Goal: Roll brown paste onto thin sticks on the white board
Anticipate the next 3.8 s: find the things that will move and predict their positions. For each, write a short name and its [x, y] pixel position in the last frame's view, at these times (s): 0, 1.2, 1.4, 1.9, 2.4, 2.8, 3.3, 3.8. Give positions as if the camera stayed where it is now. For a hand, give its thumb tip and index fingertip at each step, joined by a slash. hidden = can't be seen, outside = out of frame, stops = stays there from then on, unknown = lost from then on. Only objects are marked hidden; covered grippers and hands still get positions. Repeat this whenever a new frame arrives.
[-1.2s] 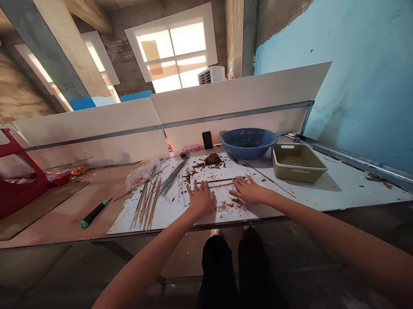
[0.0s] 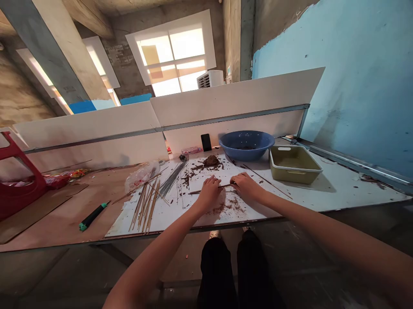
left hand: [221, 188]/[222, 182] [219, 191]/[218, 193] [220, 190]/[219, 192] [219, 186]/[219, 179] [210, 189]/[210, 180] [213, 190]/[210, 181] [210, 191]/[209, 183] [210, 189]/[208, 182]
right hand: [231, 184]/[230, 186] [220, 164]/[216, 163] [215, 164]/[214, 163] [228, 182]/[225, 184] [233, 180]/[230, 182] [216, 186]/[216, 183] [213, 194]/[210, 186] [214, 193]/[211, 185]

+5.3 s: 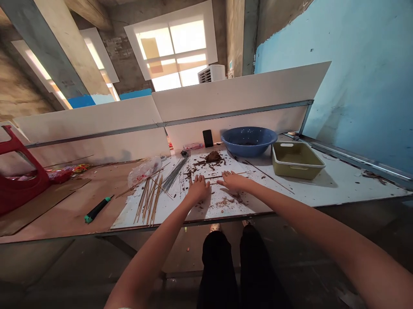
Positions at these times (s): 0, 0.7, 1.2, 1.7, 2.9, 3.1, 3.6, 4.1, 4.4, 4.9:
left hand: [208, 183]/[204, 177] [205, 182]/[202, 176] [204, 183]/[201, 177] [204, 185]/[202, 177] [193, 168]/[191, 160] [206, 182]/[204, 173] [215, 187]/[213, 176] [213, 184]/[209, 176] [212, 180]/[208, 174] [211, 180]/[207, 175]
right hand: [218, 184]/[219, 177] [219, 182]/[221, 173] [219, 183]/[221, 174] [220, 183]/[221, 176] [223, 189]/[223, 178] [223, 191]/[222, 181] [218, 188]/[212, 181] [216, 187]/[215, 178] [216, 183]/[214, 177] [215, 180]/[218, 172]

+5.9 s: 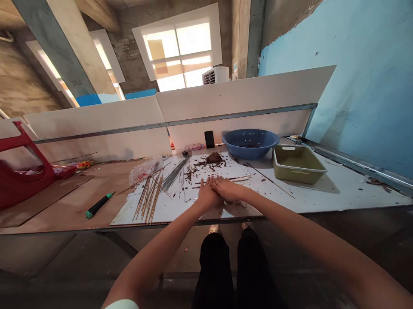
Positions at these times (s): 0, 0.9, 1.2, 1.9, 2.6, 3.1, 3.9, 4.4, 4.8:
left hand: [220, 193]/[217, 177] [216, 189]/[214, 178] [214, 182]/[214, 173] [214, 184]/[211, 177] [211, 179]/[209, 173] [210, 179]/[209, 173] [209, 186]/[209, 178] [212, 188]/[209, 178] [218, 187]/[218, 175]
right hand: [216, 190]/[210, 181] [218, 189]/[212, 182] [217, 184]/[215, 177] [220, 188]/[217, 180] [220, 181]/[220, 172] [221, 180]/[223, 172] [223, 188]/[223, 178] [224, 190]/[223, 180] [221, 187]/[215, 181]

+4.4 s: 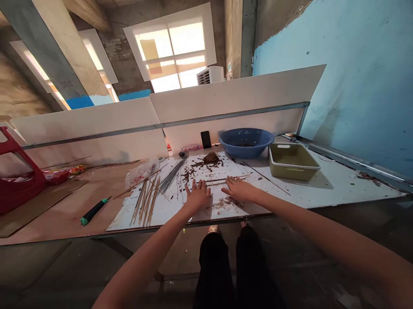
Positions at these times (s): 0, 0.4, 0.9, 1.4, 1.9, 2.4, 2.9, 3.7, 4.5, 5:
left hand: [209, 189]/[207, 180] [216, 188]/[215, 176] [214, 185]/[213, 176] [213, 185]/[211, 178] [212, 183]/[208, 176] [212, 184]/[207, 177] [213, 184]/[206, 177] [210, 178]/[205, 172] [209, 183]/[205, 176] [217, 191]/[212, 180]
right hand: [222, 191]/[221, 181] [219, 188]/[212, 182] [218, 187]/[215, 181] [220, 189]/[216, 182] [218, 187]/[218, 177] [219, 186]/[220, 176] [220, 187]/[222, 177] [220, 180]/[221, 173] [222, 185]/[225, 176] [221, 192]/[219, 182]

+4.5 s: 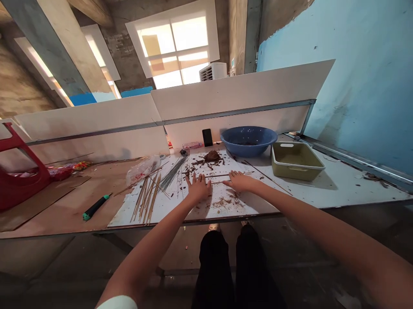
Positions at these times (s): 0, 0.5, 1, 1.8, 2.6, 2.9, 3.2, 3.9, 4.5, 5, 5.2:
thin stick coated with brown paste: [218, 182] [220, 183] [219, 184] [218, 177] [218, 182] [218, 183] [219, 176] [213, 174] [216, 184] stops
left hand: [210, 181]/[205, 174] [217, 190]/[213, 178] [218, 187]/[217, 177] [213, 181]/[210, 174] [211, 181]/[209, 175] [210, 187]/[208, 179] [209, 180]/[208, 174] [201, 164]/[204, 163] [209, 169]/[211, 169] [198, 166]/[202, 158] [198, 166]/[202, 160]
right hand: [223, 184]/[226, 175] [222, 191]/[220, 181] [221, 189]/[214, 181] [221, 186]/[218, 178] [221, 183]/[223, 175] [225, 188]/[223, 178] [223, 180]/[224, 172] [211, 169]/[215, 169] [210, 168]/[209, 168] [208, 175]/[207, 176] [208, 176]/[207, 177]

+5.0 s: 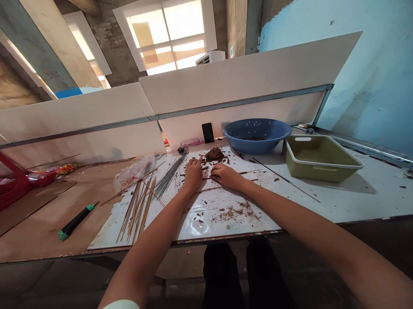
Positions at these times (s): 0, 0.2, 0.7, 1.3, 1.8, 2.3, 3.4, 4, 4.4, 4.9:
right hand: [211, 177]/[209, 178] [211, 178]/[209, 179] [210, 177]/[210, 178] [210, 177]/[209, 178] [207, 187]/[208, 179] [207, 190]/[208, 179] [207, 190]/[208, 178] [207, 192]/[209, 179] [206, 190]/[208, 177] [205, 187]/[204, 176]

